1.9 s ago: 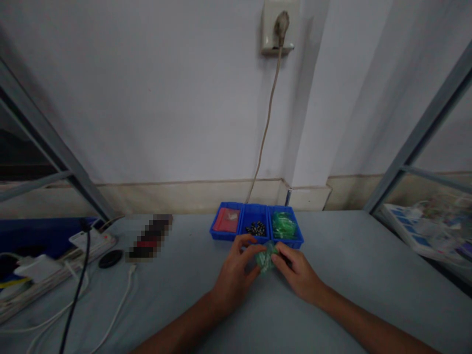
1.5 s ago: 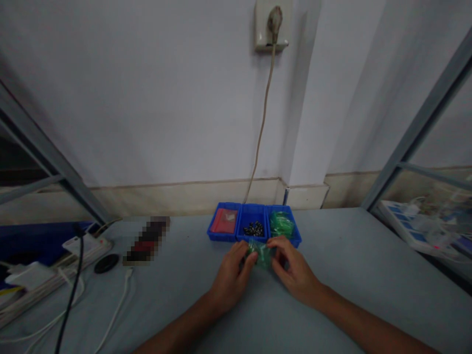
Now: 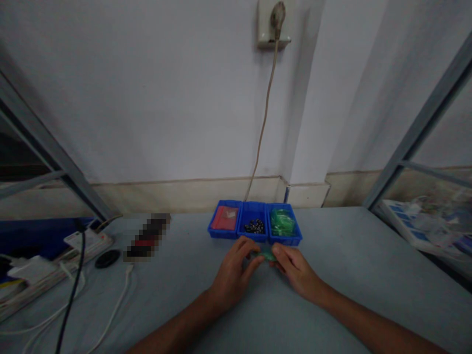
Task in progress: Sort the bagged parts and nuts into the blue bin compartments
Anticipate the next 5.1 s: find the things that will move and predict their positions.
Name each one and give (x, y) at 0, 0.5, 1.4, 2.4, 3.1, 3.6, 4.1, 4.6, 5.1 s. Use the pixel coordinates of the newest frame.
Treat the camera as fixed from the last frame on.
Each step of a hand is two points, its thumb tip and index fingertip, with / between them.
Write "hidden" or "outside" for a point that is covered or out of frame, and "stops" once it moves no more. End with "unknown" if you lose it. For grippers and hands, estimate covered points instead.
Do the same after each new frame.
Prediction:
small green plastic bag: (267, 254) (265, 257) (263, 260) (267, 251) (270, 246) (280, 228) (280, 226) hidden hidden
left hand: (260, 258)/(261, 256) (256, 249)/(256, 266) (253, 248)/(259, 255) (255, 251)/(260, 249) (261, 252)/(262, 260) (258, 252)/(260, 250) (255, 251)/(259, 249) (239, 212)/(243, 209) (237, 206)/(234, 213)
right hand: (272, 248)/(273, 265) (266, 258)/(266, 262) (265, 259)/(262, 260) (269, 247)/(273, 262) (274, 248)/(271, 244) (284, 237)/(275, 232) (281, 236)/(276, 235) (282, 234)/(283, 237) (275, 238)/(275, 237)

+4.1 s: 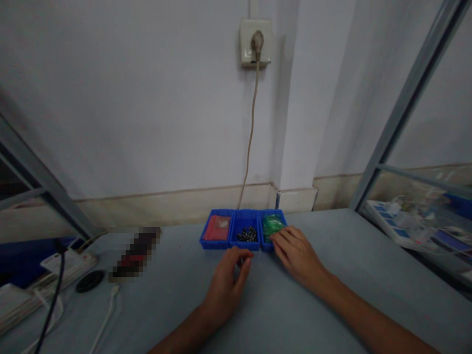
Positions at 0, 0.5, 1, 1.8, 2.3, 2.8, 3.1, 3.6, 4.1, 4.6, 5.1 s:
stack of red plastic bags: (218, 228) (219, 232) (220, 235) (216, 238) (217, 239) (218, 234) (215, 228) (211, 233) (213, 314) (207, 306) (209, 304)
blue plastic bin: (218, 230) (218, 230) (219, 230) (214, 237) (214, 237) (215, 233) (213, 236) (216, 240) (216, 236) stops
left hand: (248, 260)/(252, 257) (230, 221)/(235, 218) (230, 215)/(227, 222) (224, 217)/(222, 223) (225, 218)/(223, 223) (228, 213)/(225, 220) (227, 201)/(223, 217) (224, 196)/(219, 216) (228, 269)/(224, 282) (227, 258)/(226, 262) (220, 347)/(233, 271)
right hand: (273, 242)/(269, 242) (274, 240)/(276, 244) (268, 245)/(268, 244) (265, 244)/(267, 220) (265, 244)/(267, 221) (265, 244)/(266, 223) (265, 243)/(267, 222) (265, 244)/(269, 218) (263, 245)/(268, 219) (264, 244)/(270, 218) (265, 245)/(273, 217)

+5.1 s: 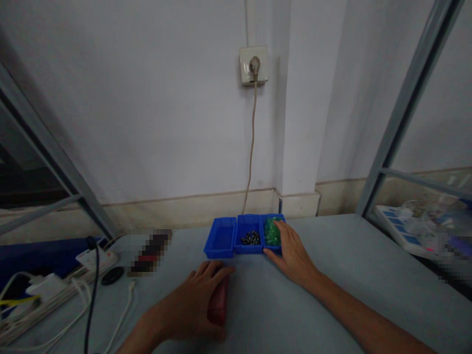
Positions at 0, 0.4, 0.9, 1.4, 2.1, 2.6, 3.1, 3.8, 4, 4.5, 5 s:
stack of red plastic bags: (213, 301) (217, 299) (219, 294) (218, 291) (219, 292) (219, 293) (221, 291) (219, 291) (218, 292) (217, 291) (215, 290)
left hand: (223, 339)/(235, 271) (216, 323)/(236, 282) (211, 320)/(233, 286) (215, 315)/(234, 278) (216, 324)/(236, 276) (220, 323)/(238, 271) (221, 319)/(236, 283) (218, 335)/(234, 270) (226, 330)/(233, 270) (220, 322)/(226, 278) (219, 316)/(229, 277)

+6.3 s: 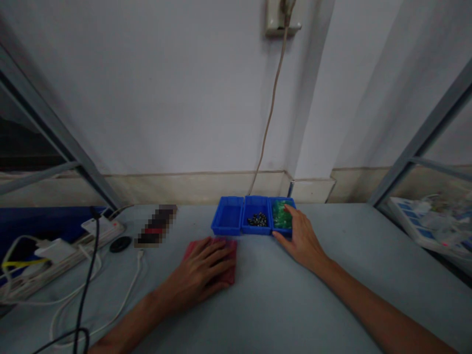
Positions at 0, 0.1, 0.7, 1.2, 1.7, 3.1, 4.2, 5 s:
blue plastic bin: (257, 215) (257, 215) (257, 215) (257, 215) (257, 215) (257, 215) (263, 226) (263, 223)
pile of dark metal nuts: (257, 220) (257, 220) (257, 220) (257, 220) (257, 220) (257, 220) (264, 234) (266, 234)
left hand: (226, 284)/(239, 260) (226, 285)/(238, 259) (225, 283)/(238, 260) (234, 287)/(247, 261) (237, 286)/(247, 254) (232, 280)/(242, 260) (238, 277)/(249, 252) (253, 251)/(256, 253)
right hand: (275, 231)/(284, 205) (275, 232)/(284, 205) (275, 231)/(282, 206) (275, 231)/(278, 219) (279, 229)/(281, 221) (265, 250)/(258, 229) (272, 245)/(271, 249) (275, 246)/(268, 247)

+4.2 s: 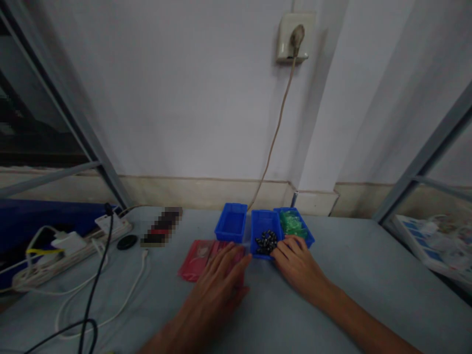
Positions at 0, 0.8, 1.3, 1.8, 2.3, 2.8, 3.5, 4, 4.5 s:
blue plastic bin: (266, 234) (266, 231) (265, 226) (271, 225) (267, 230) (265, 231) (266, 231) (267, 230) (276, 222)
pile of dark metal nuts: (266, 242) (268, 242) (267, 237) (273, 234) (266, 243) (264, 247) (261, 258) (262, 275) (262, 275)
left hand: (239, 284)/(252, 259) (255, 260)/(257, 261) (259, 255)/(259, 259) (270, 280)/(271, 262) (272, 286)/(273, 261) (272, 286)/(274, 260) (271, 286)/(275, 259) (271, 286)/(275, 260) (271, 284)/(282, 273)
right hand: (274, 255)/(273, 258) (277, 255)/(270, 255) (280, 237)/(277, 223) (281, 237)/(281, 222) (276, 246)/(279, 226) (275, 248)/(277, 229) (275, 251)/(278, 228) (275, 250)/(278, 228) (292, 228)/(290, 220)

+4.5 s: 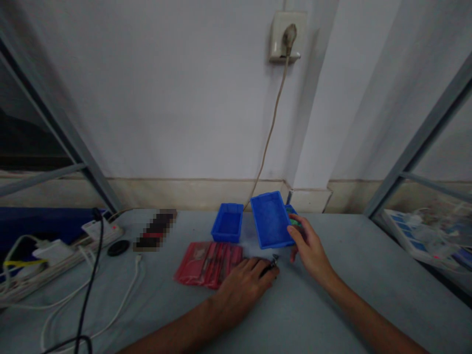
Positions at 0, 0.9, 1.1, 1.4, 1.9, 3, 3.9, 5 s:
blue plastic bin: (272, 220) (260, 223) (259, 224) stops
left hand: (269, 282)/(280, 270) (252, 251)/(257, 248) (238, 234)/(241, 228) (235, 238)/(245, 226) (239, 240)/(245, 232) (242, 242)/(246, 234) stops
right hand: (288, 226)/(287, 218) (273, 219)/(273, 227) (271, 221)/(271, 229) (270, 221)/(269, 216) (268, 226)/(265, 211) (295, 231)/(282, 218) (291, 239)/(274, 214) (293, 228)/(280, 220)

